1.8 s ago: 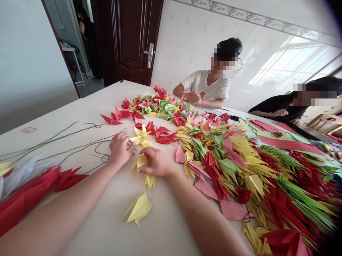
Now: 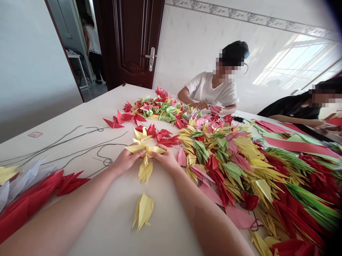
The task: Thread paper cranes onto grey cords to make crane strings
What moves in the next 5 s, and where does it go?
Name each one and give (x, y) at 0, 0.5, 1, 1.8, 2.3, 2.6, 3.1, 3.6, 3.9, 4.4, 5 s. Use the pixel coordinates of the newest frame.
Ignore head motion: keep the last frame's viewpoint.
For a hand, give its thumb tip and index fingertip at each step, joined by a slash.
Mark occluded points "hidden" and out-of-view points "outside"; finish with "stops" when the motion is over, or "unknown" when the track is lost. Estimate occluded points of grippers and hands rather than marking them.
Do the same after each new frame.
left hand: (146, 149)/(146, 148) (143, 149)/(144, 148) (147, 156)/(145, 156) (145, 151)/(144, 152) (148, 154)/(146, 154) (148, 153)/(145, 155) (148, 153)/(146, 154) (148, 153)/(146, 153) stops

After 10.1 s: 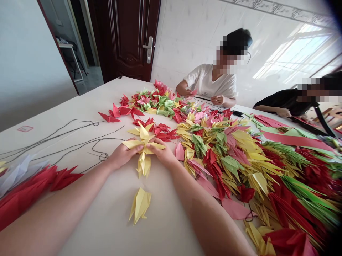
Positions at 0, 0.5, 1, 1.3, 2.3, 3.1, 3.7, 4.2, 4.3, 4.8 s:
yellow paper crane: (144, 144) (143, 146) (142, 144) (136, 138) (146, 128) stops
yellow paper crane: (144, 165) (144, 165) (144, 165) (144, 165) (134, 156) (140, 142) (144, 142) (141, 143) (141, 142) (143, 145)
left hand: (144, 146)/(142, 148) (145, 149)/(143, 147) (140, 142)/(139, 145) (135, 137)/(134, 138) (125, 132)/(127, 130) (137, 140)/(138, 148) (143, 146)/(141, 146) stops
right hand: (147, 144)/(149, 145) (148, 143)/(150, 146) (143, 148)/(146, 149) (149, 143)/(151, 138) (142, 156)/(141, 157) (144, 147)/(144, 147) (147, 145)/(150, 146) (141, 153)/(140, 147) (141, 153)/(141, 148) (145, 151)/(145, 148)

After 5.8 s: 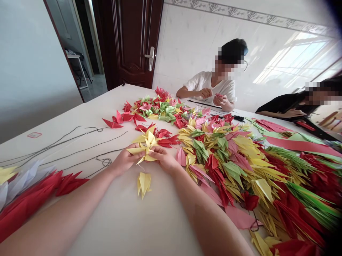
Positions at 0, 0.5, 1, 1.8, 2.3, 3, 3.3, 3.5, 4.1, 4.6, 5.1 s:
yellow paper crane: (144, 151) (144, 151) (144, 149) (139, 140) stops
yellow paper crane: (144, 183) (144, 183) (144, 183) (143, 176) (146, 169) (144, 157) (144, 158) (143, 159) (146, 163) (138, 150) (145, 151)
left hand: (147, 152)/(142, 154) (146, 153)/(142, 155) (146, 150)/(144, 153) (150, 184)/(149, 169) (150, 167)/(147, 169) (140, 151)/(142, 149) (140, 150)/(142, 149) (141, 151)/(142, 149) (148, 161)/(149, 156) (139, 148)/(136, 144) (143, 150)/(138, 141)
right hand: (148, 152)/(150, 154) (148, 152)/(150, 156) (146, 152)/(145, 154) (152, 148)/(151, 158) (152, 147)/(151, 156) (152, 147)/(153, 153) (150, 149)/(154, 159) (146, 153)/(153, 159) (146, 152)/(152, 160) (152, 145)/(156, 153) (148, 152)/(149, 158)

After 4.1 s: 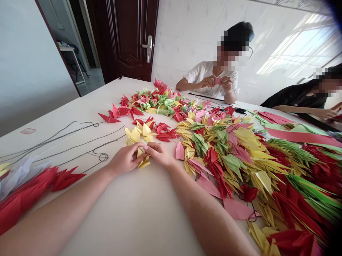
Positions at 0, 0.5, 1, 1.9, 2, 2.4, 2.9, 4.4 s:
yellow paper crane: (143, 158) (134, 144) (141, 145) stops
left hand: (145, 155)/(146, 150) (136, 143)/(132, 138) (139, 145)/(134, 135) (141, 146)/(140, 148) (142, 147)/(138, 150) (140, 144)/(135, 149) (142, 146)/(135, 151) (143, 144)/(145, 146)
right hand: (143, 146)/(149, 154) (148, 139)/(153, 148) (145, 146)/(146, 153) (143, 146)/(146, 147) (144, 146)/(147, 148) (145, 145)/(146, 147) (147, 142)/(149, 148) (147, 144)/(149, 148)

